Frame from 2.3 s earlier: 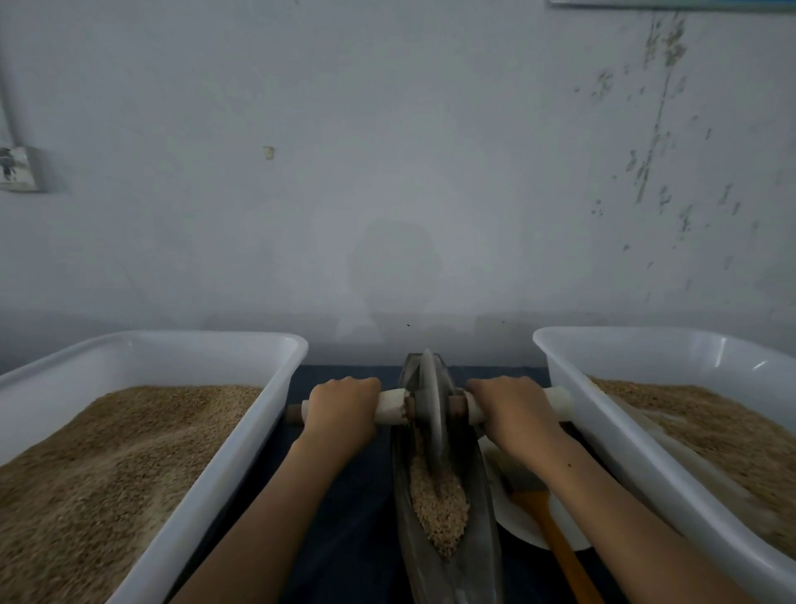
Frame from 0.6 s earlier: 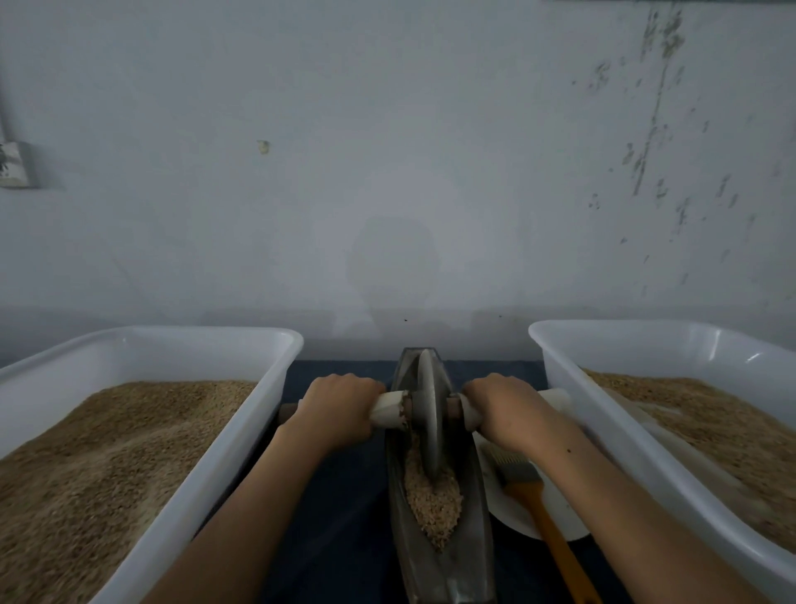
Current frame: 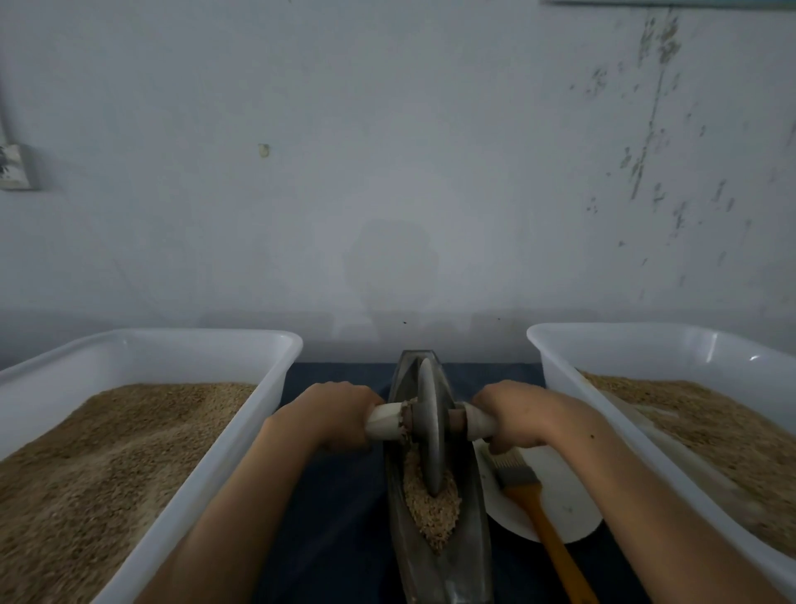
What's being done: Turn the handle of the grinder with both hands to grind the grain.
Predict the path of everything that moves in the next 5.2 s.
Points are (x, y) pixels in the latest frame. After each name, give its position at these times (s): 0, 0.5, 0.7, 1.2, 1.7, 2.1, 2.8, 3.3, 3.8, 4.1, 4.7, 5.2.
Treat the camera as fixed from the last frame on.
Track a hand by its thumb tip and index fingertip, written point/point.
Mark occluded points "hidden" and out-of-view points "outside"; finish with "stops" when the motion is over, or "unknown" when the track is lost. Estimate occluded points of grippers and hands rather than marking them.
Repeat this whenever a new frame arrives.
metal grinding wheel with white handles: (430, 421) (426, 407) (429, 420) (422, 405) (428, 419) (426, 405) (428, 414) (429, 410) (428, 409) (426, 403) (430, 408) (430, 418)
left hand: (369, 444)/(384, 416) (372, 417)/(375, 394) (365, 439)/(377, 412) (375, 412)/(374, 394) (364, 442)/(375, 416) (373, 411)/(375, 391) (365, 431)/(373, 405) (362, 418)/(365, 397) (367, 417)/(368, 395) (369, 408)/(368, 387) (367, 410)/(368, 390) (361, 432)/(366, 407)
right hand: (491, 445)/(477, 426) (482, 415)/(471, 396) (492, 432)/(480, 417) (473, 407)/(466, 393) (486, 435)/(478, 424) (473, 410)/(465, 398) (484, 418)/(472, 411) (476, 415)/(469, 407) (474, 413)/(468, 406) (468, 405)/(465, 399) (473, 415)/(468, 410) (479, 434)/(475, 421)

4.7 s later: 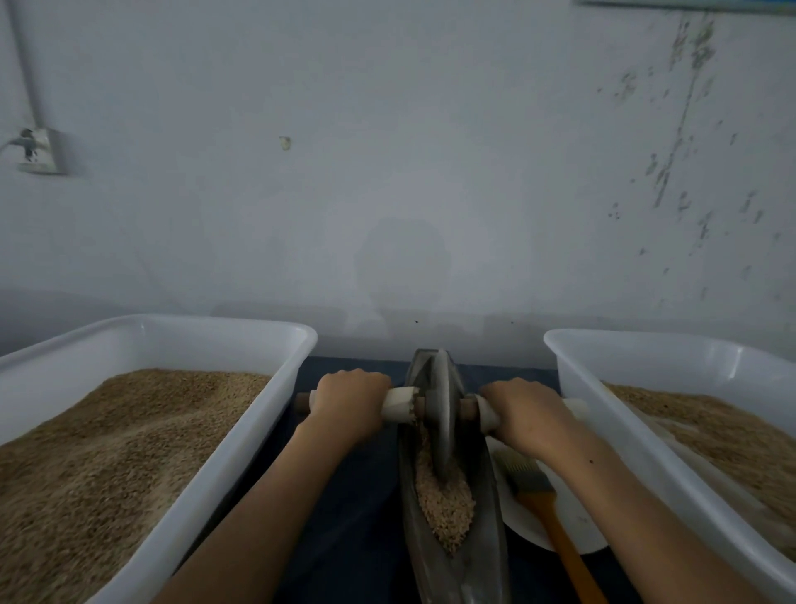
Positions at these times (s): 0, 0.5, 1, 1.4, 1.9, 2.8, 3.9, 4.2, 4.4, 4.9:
left hand: (380, 408)/(381, 387) (373, 429)/(379, 404) (379, 401)/(380, 381) (374, 435)/(378, 408) (378, 401)/(378, 383) (374, 406)/(377, 385) (382, 397)/(387, 375) (376, 429)/(381, 403) (377, 414)/(384, 395) (379, 408)/(382, 389)
right hand: (487, 418)/(482, 413) (493, 438)/(489, 424) (479, 403)/(477, 393) (491, 445)/(491, 428) (479, 404)/(476, 393) (481, 407)/(476, 391) (484, 417)/(482, 414) (499, 451)/(496, 435) (491, 432)/(491, 422) (486, 414)/(486, 408)

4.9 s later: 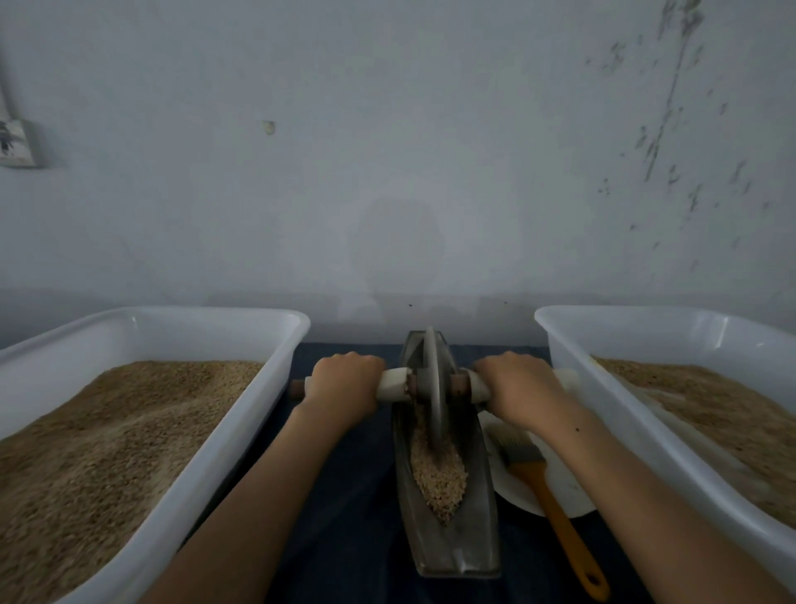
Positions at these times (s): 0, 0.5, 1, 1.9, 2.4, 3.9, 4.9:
left hand: (373, 389)/(376, 371) (373, 389)/(376, 369) (373, 404)/(377, 382) (371, 406)/(373, 381) (376, 382)/(376, 366) (375, 399)/(378, 380) (377, 399)/(379, 377)
right hand: (478, 391)/(478, 385) (476, 391)/(478, 386) (483, 416)/(484, 403) (480, 411)/(477, 398) (470, 382)/(466, 375) (479, 403)/(482, 401) (475, 400)/(478, 395)

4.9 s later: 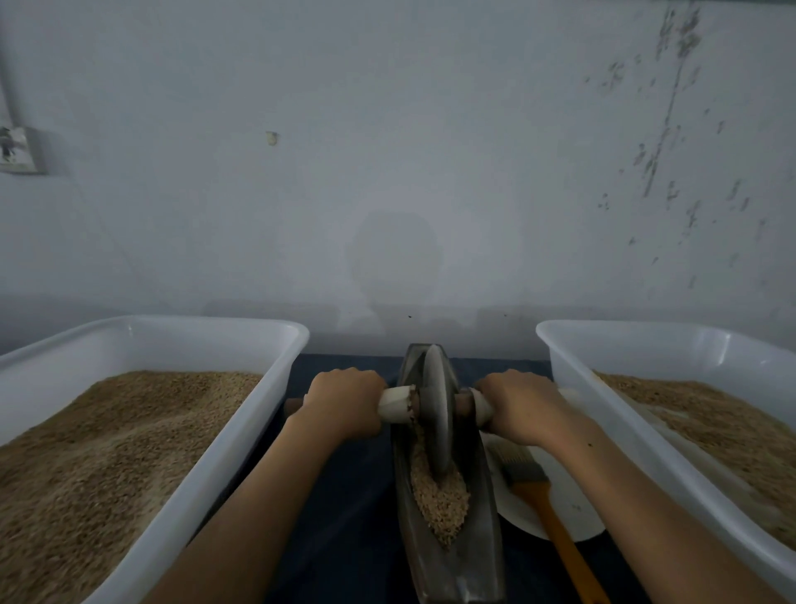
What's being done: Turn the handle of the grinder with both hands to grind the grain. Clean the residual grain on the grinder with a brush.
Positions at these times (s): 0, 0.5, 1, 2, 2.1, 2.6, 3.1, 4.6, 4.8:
metal grinding wheel with white handles: (437, 405) (434, 402) (434, 407) (434, 399) (435, 396) (435, 408) (435, 408) (423, 376) (417, 354)
orange-handled brush: (542, 507) (542, 507) (542, 507) (542, 507) (542, 507) (542, 507) (542, 507) (540, 458) (517, 425)
left hand: (376, 414)/(379, 391) (376, 407)/(378, 385) (375, 422)/(375, 396) (378, 403)/(379, 382) (381, 397)/(378, 377) (374, 416)/(378, 397) (393, 424)/(387, 381) (382, 393)/(371, 383) (375, 379)/(364, 376)
right hand: (476, 416)/(479, 411) (474, 410)/(477, 405) (479, 416)/(480, 409) (476, 401)/(475, 389) (474, 399)/(473, 385) (482, 422)/(478, 411) (489, 411)/(467, 373) (523, 415)/(498, 423) (505, 402)/(482, 402)

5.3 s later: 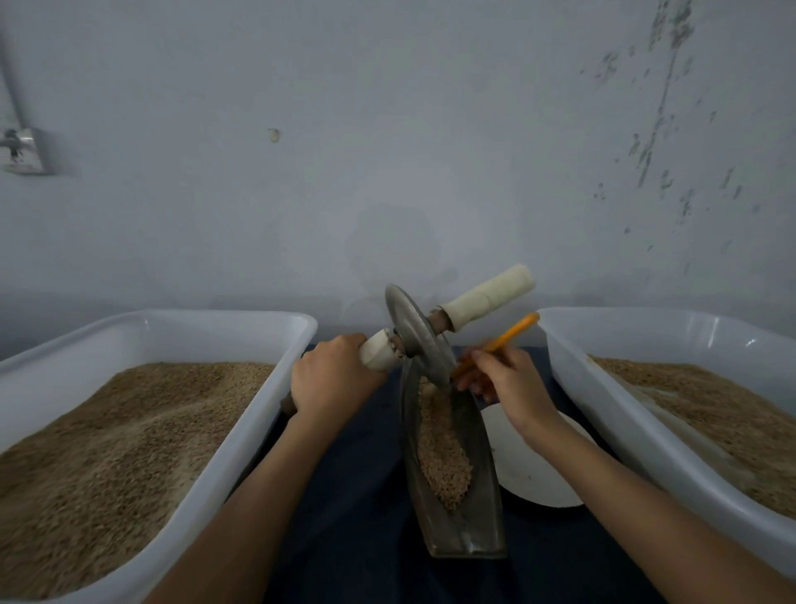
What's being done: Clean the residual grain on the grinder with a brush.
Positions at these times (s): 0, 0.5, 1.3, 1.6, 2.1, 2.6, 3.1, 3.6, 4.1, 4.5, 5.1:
metal grinding wheel with white handles: (418, 334) (414, 332) (409, 327) (414, 330) (404, 323) (413, 325) (407, 326) (401, 325) (406, 328) (409, 332) (414, 342)
orange-handled brush: (485, 350) (459, 356) (465, 355) (464, 367) (496, 356) (462, 389) (469, 384) (481, 367) (516, 361) (538, 354) (530, 380)
left hand: (377, 360)/(368, 361) (380, 358)/(365, 357) (378, 359)/(365, 353) (381, 359)/(368, 357) (370, 355)/(362, 345) (378, 359)/(369, 350) (375, 359)/(366, 350) (366, 355)/(355, 346) (370, 357)/(359, 351) (376, 360)/(363, 355) (378, 363)/(368, 363)
right hand: (471, 350)/(460, 363) (440, 357)/(429, 355) (448, 350)/(440, 355) (446, 363)/(463, 400) (480, 333)/(474, 367) (441, 374)/(447, 402) (445, 361)/(451, 391) (473, 337)/(470, 372) (519, 332)/(507, 355) (543, 329)/(546, 363) (513, 372)/(536, 412)

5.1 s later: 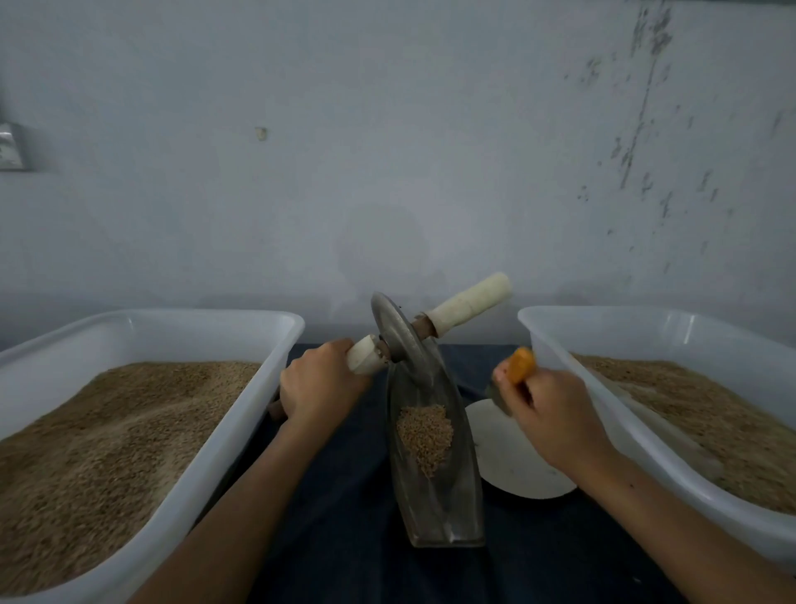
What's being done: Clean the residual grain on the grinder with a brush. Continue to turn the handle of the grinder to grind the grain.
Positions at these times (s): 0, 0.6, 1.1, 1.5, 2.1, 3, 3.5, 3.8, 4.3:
metal grinding wheel with white handles: (400, 340) (413, 346) (416, 348) (417, 357) (428, 386) (425, 389) (423, 375) (423, 387) (424, 377)
orange-handled brush: (512, 376) (521, 507) (510, 463) stops
white round plate: (522, 448) (520, 444) (509, 411) (510, 418) stops
left hand: (365, 361)/(355, 361) (376, 361)/(365, 362) (380, 363)/(370, 365) (378, 365)/(370, 354) (386, 393)/(374, 382) (374, 409)/(376, 391) (381, 385)/(381, 371) (374, 407)/(378, 385) (382, 382)/(379, 368)
right hand: (496, 368)/(518, 408) (521, 511)/(506, 498) (535, 497)/(496, 462) (528, 396)/(513, 377) (477, 389)/(459, 372) (470, 398)/(466, 389) (466, 372)/(460, 369) (467, 392)/(465, 386) (459, 373)/(455, 366)

